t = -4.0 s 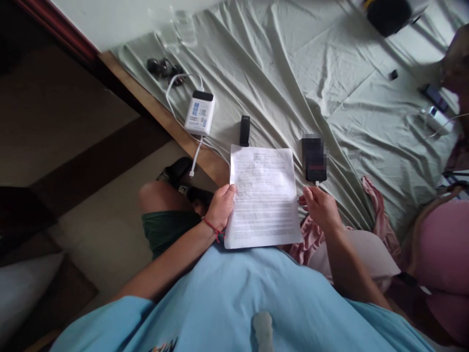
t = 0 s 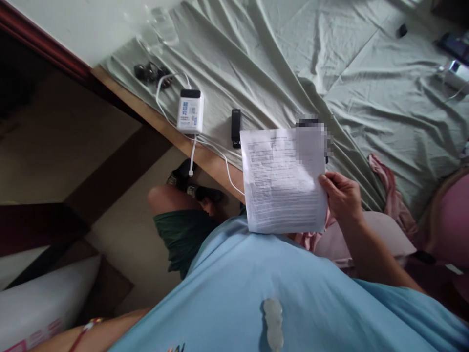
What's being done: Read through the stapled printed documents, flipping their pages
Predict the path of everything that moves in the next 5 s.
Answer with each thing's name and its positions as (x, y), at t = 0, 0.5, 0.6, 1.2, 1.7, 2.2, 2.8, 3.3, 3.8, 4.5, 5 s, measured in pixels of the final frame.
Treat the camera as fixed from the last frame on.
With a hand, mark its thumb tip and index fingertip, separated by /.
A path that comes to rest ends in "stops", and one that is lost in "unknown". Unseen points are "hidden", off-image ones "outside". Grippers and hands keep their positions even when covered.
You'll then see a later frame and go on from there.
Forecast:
stapled white printed documents: (284, 180) (283, 178) (283, 177) (270, 154) (263, 165) (263, 169) (262, 170) (263, 173) (264, 172) (267, 171) (264, 169)
right hand: (319, 177)/(317, 178) (318, 174)/(317, 177) (318, 174)/(316, 176) (307, 159)/(304, 161) (295, 161)/(291, 164) (294, 165)/(291, 168) (296, 166)/(293, 168) (294, 166)/(292, 169) (295, 166)/(293, 170) (299, 164)/(296, 167) (293, 165)/(293, 167)

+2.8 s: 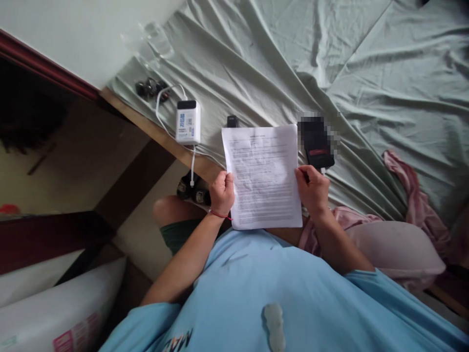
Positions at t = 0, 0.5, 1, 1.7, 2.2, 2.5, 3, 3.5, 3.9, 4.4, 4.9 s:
right hand: (298, 171)/(295, 173) (296, 170)/(295, 173) (297, 171)/(295, 174) (301, 169)/(299, 172) (294, 170)/(295, 172) (297, 171)/(297, 173) (298, 171)/(299, 170) (298, 170)/(299, 170) (294, 175)/(295, 176) (279, 218)/(260, 190) (274, 230)/(255, 218)

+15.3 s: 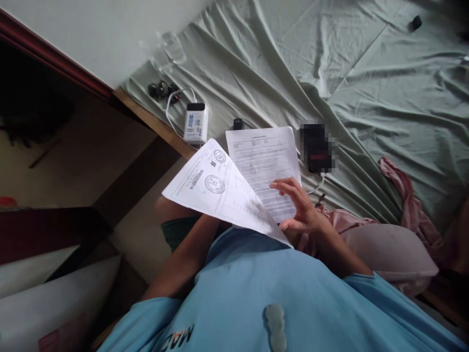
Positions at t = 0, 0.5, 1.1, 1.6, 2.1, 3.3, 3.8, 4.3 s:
stapled white printed documents: (253, 183) (265, 175) (266, 177) (266, 178) (263, 184) (269, 186) stops
right hand: (280, 233)/(272, 186) (279, 192)/(279, 178) (295, 176)/(294, 163) (296, 177)/(292, 173) (293, 175)/(299, 162) (300, 173)/(291, 180) (303, 173)/(298, 182) (301, 172)/(298, 182)

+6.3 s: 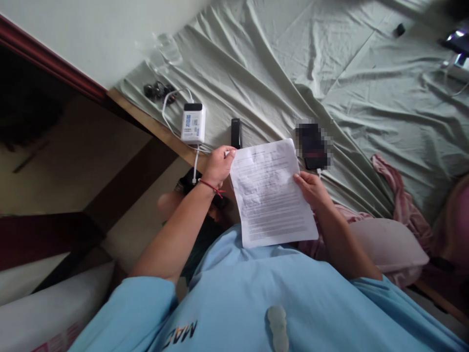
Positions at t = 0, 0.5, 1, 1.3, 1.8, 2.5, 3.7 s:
stapled white printed documents: (272, 194) (276, 197) (275, 196) (275, 195) (274, 191) (274, 190) (289, 186)
left hand: (235, 151)/(237, 153) (233, 160)/(229, 165) (231, 156)/(234, 156) (231, 156)/(232, 164) (231, 156)/(233, 162) (220, 152)/(227, 142) (230, 159)/(233, 155)

